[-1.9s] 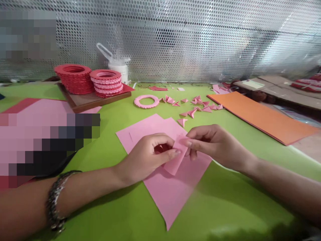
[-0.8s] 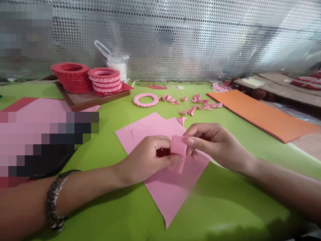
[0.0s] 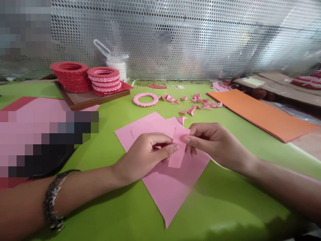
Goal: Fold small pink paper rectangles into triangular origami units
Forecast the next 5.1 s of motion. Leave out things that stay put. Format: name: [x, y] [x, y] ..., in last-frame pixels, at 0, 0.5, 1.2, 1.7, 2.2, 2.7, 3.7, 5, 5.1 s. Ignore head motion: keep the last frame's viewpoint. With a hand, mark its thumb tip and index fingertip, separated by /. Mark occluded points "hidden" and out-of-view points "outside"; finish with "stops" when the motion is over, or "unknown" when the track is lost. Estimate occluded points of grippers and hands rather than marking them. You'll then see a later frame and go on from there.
left hand: [177, 146]/[171, 162] [177, 148]/[169, 164] [178, 147]/[175, 162] [176, 145]/[175, 157] [175, 140]/[169, 152] [174, 138]/[172, 149] [176, 150]/[174, 168] [175, 144]/[172, 161] [175, 144]/[169, 162]
right hand: [178, 143]/[188, 151] [180, 135]/[193, 153] [180, 142]/[191, 160] [177, 148]/[183, 164] [176, 150]/[187, 164] [186, 143]/[176, 142] [181, 146]/[190, 156] [182, 144]/[183, 151] [182, 144]/[185, 151]

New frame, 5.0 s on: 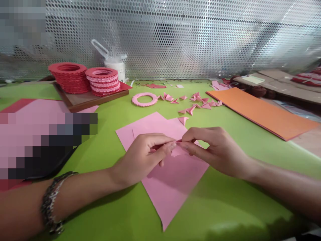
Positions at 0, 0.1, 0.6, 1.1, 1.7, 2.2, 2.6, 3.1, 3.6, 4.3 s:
small pink origami paper: [179, 148] [179, 148] [181, 149] [180, 145] [180, 146] [178, 150] [179, 150] [180, 157] [183, 150] [181, 145]
left hand: [174, 144]/[171, 161] [174, 144]/[168, 162] [174, 145]/[167, 162] [172, 142]/[163, 158] [171, 145]/[164, 161] [172, 147]/[176, 156] [175, 145]/[174, 153] [182, 151]/[186, 170] [183, 151]/[189, 152] [174, 141]/[177, 143]
right hand: [181, 144]/[183, 151] [181, 144]/[184, 151] [185, 141]/[188, 152] [181, 141]/[176, 141] [185, 136]/[184, 146] [184, 145]/[182, 148] [183, 144]/[183, 155] [187, 150]/[181, 158] [178, 172]/[181, 133] [200, 147]/[188, 152]

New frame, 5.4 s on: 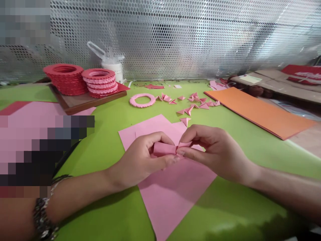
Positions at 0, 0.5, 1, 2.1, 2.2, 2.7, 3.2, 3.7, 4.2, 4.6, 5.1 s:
small pink origami paper: [172, 149] [171, 149] [168, 145] [168, 135] [171, 139] [181, 144] [175, 149] [176, 151] [175, 155] [175, 159] [171, 156]
left hand: [179, 159]/[174, 155] [177, 154]/[176, 154] [173, 150]/[175, 143] [169, 144]/[168, 149] [173, 149]/[171, 154] [174, 147]/[174, 160] [173, 145]/[174, 156] [176, 149]/[172, 161] [174, 150]/[168, 160] [175, 153]/[171, 165] [171, 146]/[169, 159]
right hand: [177, 151]/[183, 150] [177, 145]/[183, 147] [180, 144]/[184, 147] [174, 145]/[176, 152] [174, 148]/[176, 147] [186, 140]/[187, 136] [189, 152]/[181, 161] [185, 164]/[175, 146] [175, 151]/[184, 165] [175, 156]/[186, 169] [175, 156]/[177, 156]

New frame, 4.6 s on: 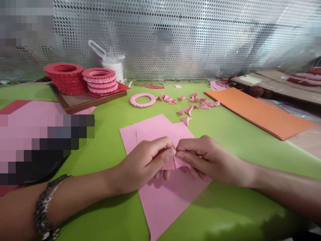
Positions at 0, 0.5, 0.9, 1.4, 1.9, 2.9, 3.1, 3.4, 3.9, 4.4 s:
small pink origami paper: [175, 159] [171, 156] [173, 154] [170, 146] [168, 143] [167, 144] [166, 146] stops
left hand: [175, 153]/[171, 164] [172, 146]/[169, 159] [175, 143]/[176, 158] [176, 149]/[172, 167] [174, 148]/[172, 165] [172, 148]/[168, 168] [175, 150]/[170, 170] [173, 149]/[170, 168] [174, 149]/[169, 171] [174, 149]/[163, 169]
right hand: [175, 156]/[186, 169] [175, 156]/[177, 156] [182, 153]/[177, 156] [179, 143]/[179, 153] [182, 137]/[182, 146] [178, 145]/[180, 143] [179, 147]/[183, 148] [180, 143]/[181, 149] [176, 147]/[177, 149] [176, 146]/[177, 153]

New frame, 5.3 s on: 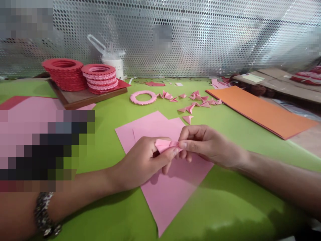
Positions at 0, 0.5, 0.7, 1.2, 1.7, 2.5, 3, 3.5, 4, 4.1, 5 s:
small pink origami paper: [168, 145] [169, 140] [169, 139] [168, 143] [167, 148] [175, 142] [176, 148] [173, 147] [175, 146] [175, 146] [177, 144]
left hand: [177, 150]/[168, 171] [177, 147]/[173, 174] [176, 145]/[174, 177] [172, 139]/[182, 172] [180, 150]/[171, 179] [174, 144]/[172, 159] [174, 141]/[164, 160] [174, 143]/[165, 161] [176, 139]/[169, 160] [176, 139]/[169, 159] [179, 147]/[179, 167]
right hand: [175, 149]/[180, 151] [179, 143]/[181, 145] [180, 145]/[181, 144] [188, 153]/[182, 162] [194, 166]/[185, 171] [183, 144]/[186, 141] [187, 161]/[181, 152] [180, 154]/[180, 154] [187, 157]/[185, 160] [188, 156]/[186, 163] [185, 145]/[186, 145]

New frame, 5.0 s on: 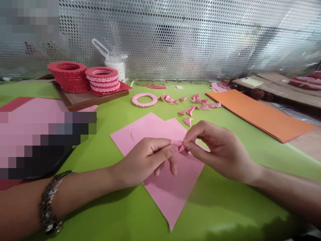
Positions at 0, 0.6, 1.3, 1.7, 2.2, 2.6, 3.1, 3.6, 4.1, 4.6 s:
small pink origami paper: [177, 145] [176, 144] [174, 147] [175, 150] [176, 145] [182, 158] [193, 120] [183, 114] [183, 114] hidden
left hand: [179, 148]/[179, 168] [176, 148]/[177, 166] [178, 151]/[176, 170] [174, 151]/[173, 177] [182, 155]/[184, 175] [182, 165]/[174, 184] [180, 164]/[172, 187] [165, 164]/[164, 127] [157, 154]/[164, 126] [150, 133]/[163, 108]
right hand: [185, 146]/[186, 147] [179, 150]/[180, 149] [183, 149]/[183, 154] [180, 162]/[186, 167] [180, 164]/[176, 148] [184, 155]/[182, 163] [194, 121]/[191, 122] [180, 151]/[172, 121] [183, 151]/[171, 130] [197, 130]/[179, 119]

